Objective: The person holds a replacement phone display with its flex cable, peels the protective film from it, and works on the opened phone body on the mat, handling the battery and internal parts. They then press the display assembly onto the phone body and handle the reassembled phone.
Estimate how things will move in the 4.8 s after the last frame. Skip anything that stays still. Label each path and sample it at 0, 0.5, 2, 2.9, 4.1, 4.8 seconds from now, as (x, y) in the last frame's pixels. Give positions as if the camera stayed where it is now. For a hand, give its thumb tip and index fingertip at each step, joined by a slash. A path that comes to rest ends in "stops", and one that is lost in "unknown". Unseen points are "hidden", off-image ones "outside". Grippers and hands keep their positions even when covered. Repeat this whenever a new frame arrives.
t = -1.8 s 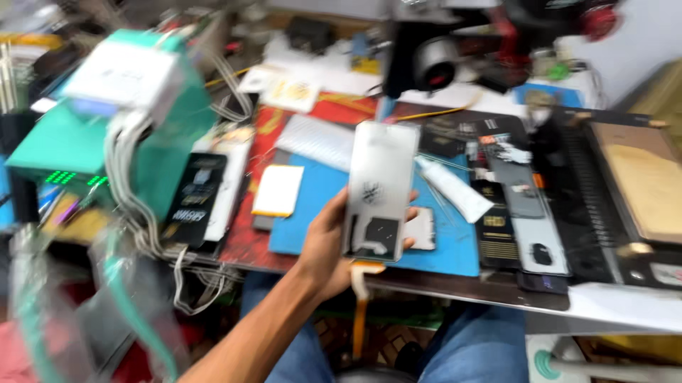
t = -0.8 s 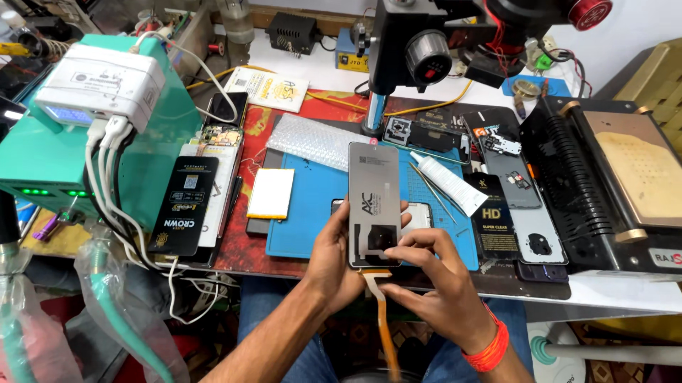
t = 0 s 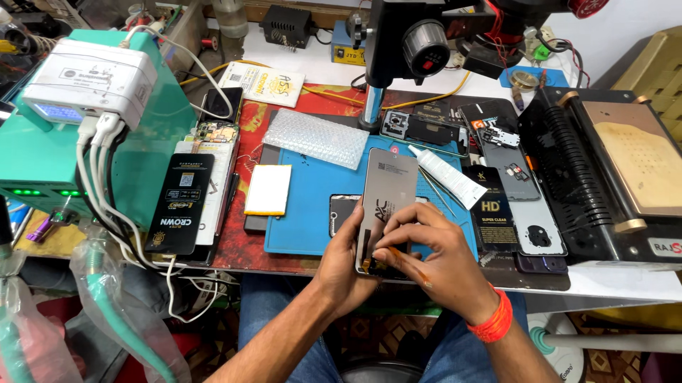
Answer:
right hand: (377, 259)/(381, 245) (375, 261)/(376, 247) (384, 257)/(395, 220) (384, 254)/(395, 222) (385, 256)/(396, 227) (383, 256)/(395, 229)

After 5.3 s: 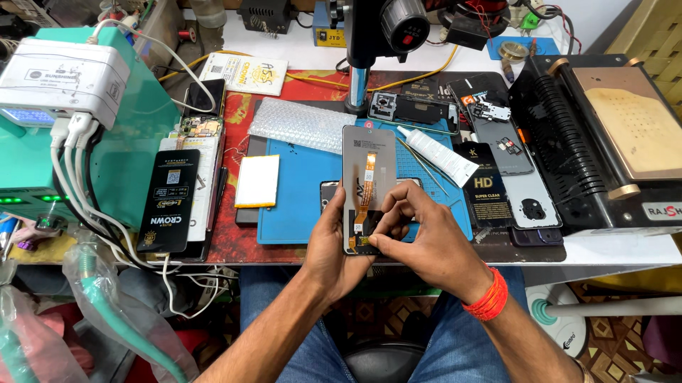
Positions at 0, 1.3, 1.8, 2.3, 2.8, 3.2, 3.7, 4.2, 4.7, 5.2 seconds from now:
phone display with orange flex cable: (369, 189) (370, 187) (371, 188) (373, 187) (370, 183) (372, 181) (359, 199) (354, 217) (372, 200) (372, 196)
left hand: (338, 189)/(382, 185) (338, 189)/(380, 183) (340, 189)/(382, 183) (367, 228)/(375, 174) (367, 206)/(367, 167) (367, 201)/(373, 177) (349, 191)/(360, 191) (335, 183)/(346, 192) (373, 224)/(363, 191) (344, 193)/(389, 193)
right hand: (375, 239)/(385, 213) (374, 240)/(386, 208) (375, 240)/(386, 209) (379, 238)/(389, 209) (387, 224)/(406, 195) (386, 240)/(387, 219) (378, 254)/(375, 240) (375, 268)/(371, 258) (384, 254)/(382, 241) (396, 243)/(385, 234)

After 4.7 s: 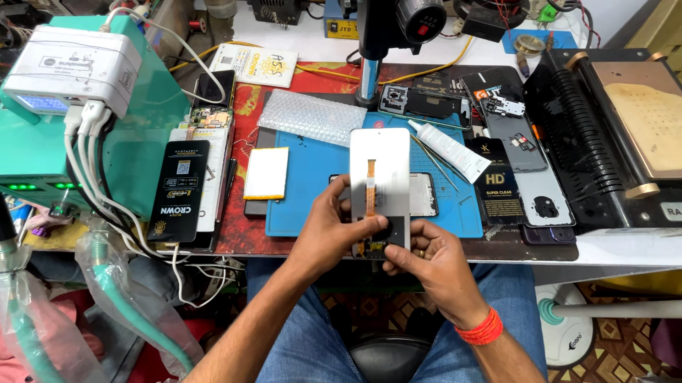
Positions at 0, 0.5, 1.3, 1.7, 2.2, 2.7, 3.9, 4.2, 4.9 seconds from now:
phone display with orange flex cable: (380, 194) (380, 189) (388, 199) (393, 202) (390, 200) (382, 190) (392, 202) stops
left hand: (381, 218)/(371, 184) (351, 186)/(398, 186) (350, 189)/(405, 196) (352, 192)/(406, 196) (354, 193)/(409, 201) (359, 198)/(403, 194) (354, 191)/(414, 195) (354, 190)/(410, 192) (354, 192)/(404, 191)
right hand: (391, 248)/(389, 235) (404, 237)/(393, 228) (380, 221)/(388, 201) (380, 215)/(393, 200) (390, 219)/(388, 186) (379, 224)/(386, 198) (383, 238)/(384, 224) stops

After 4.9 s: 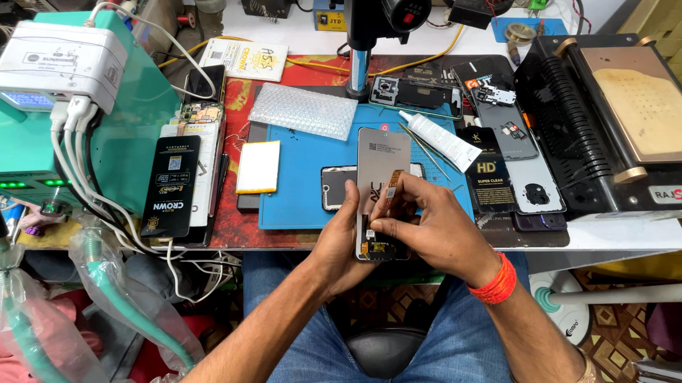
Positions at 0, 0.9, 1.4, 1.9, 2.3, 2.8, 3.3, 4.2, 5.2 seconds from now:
phone display with orange flex cable: (383, 193) (383, 193) (382, 192) (386, 196) (381, 192) (392, 197) (401, 206) (378, 190) (402, 167)
left hand: (346, 184)/(397, 183) (346, 184)/(404, 186) (345, 183)/(400, 184) (349, 185)/(404, 189) (340, 181)/(402, 181) (351, 185)/(416, 193) (361, 192)/(424, 203) (376, 199)/(382, 188) (397, 231)/(395, 227)
right hand: (374, 224)/(379, 213) (372, 227)/(379, 201) (370, 225)/(380, 195) (366, 231)/(393, 149) (371, 242)/(432, 155) (370, 225)/(413, 148) (390, 178)/(424, 127) (377, 236)/(377, 206) (419, 208)/(397, 193)

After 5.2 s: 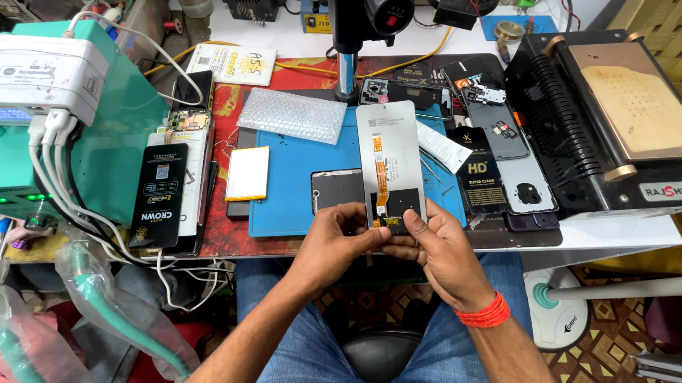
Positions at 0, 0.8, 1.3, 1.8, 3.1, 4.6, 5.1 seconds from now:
phone display with orange flex cable: (391, 168) (460, 181) (505, 140) (418, 133) (428, 156) (452, 123) (457, 121)
opened phone body frame: (345, 190) (345, 190) (364, 182) (354, 163) (344, 113) (374, 185) (378, 180)
left hand: (387, 233)/(386, 229) (386, 224)/(386, 218) (324, 230)/(322, 145) (331, 200)/(301, 115) (353, 139)/(292, 42) (390, 186)/(369, 69) (394, 202)/(363, 67)
right hand: (409, 209)/(387, 195) (506, 180)/(440, 165) (529, 148)/(492, 118) (429, 179)/(427, 123) (442, 191)/(445, 124) (508, 121)/(422, 131) (513, 118)/(431, 121)

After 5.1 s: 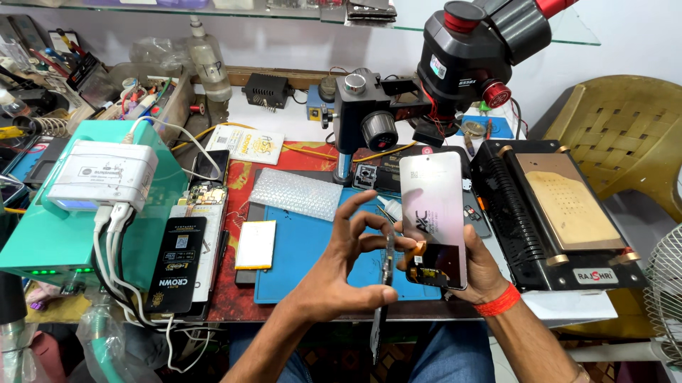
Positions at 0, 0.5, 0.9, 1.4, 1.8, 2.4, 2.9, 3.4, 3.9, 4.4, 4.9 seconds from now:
phone display with orange flex cable: (434, 220) (402, 237) (398, 240) (398, 236) (377, 236) (366, 250) (367, 251) (366, 250) (373, 238) (378, 243) (386, 242)
opened phone body frame: (384, 287) (350, 233) (352, 230) (362, 234) (360, 246) (357, 252) (359, 253) (358, 253) (359, 245) (358, 246) (367, 256)
left hand: (391, 294)/(368, 189) (349, 245)/(277, 147) (349, 239)/(277, 140) (359, 236)/(297, 151) (352, 236)/(307, 173) (352, 242)/(309, 181) (354, 244)/(311, 182) (355, 245)/(316, 183) (366, 247)/(338, 188) (367, 257)/(364, 204) (379, 267)/(375, 214)
right hand: (471, 226)/(414, 214) (414, 289)/(434, 210) (408, 288)/(425, 217) (404, 272)/(417, 208) (385, 267)/(382, 222) (374, 281)/(366, 234) (378, 283)/(367, 236) (382, 285)/(371, 237) (380, 273)/(371, 227) (384, 275)/(378, 232) (387, 279)/(387, 236)

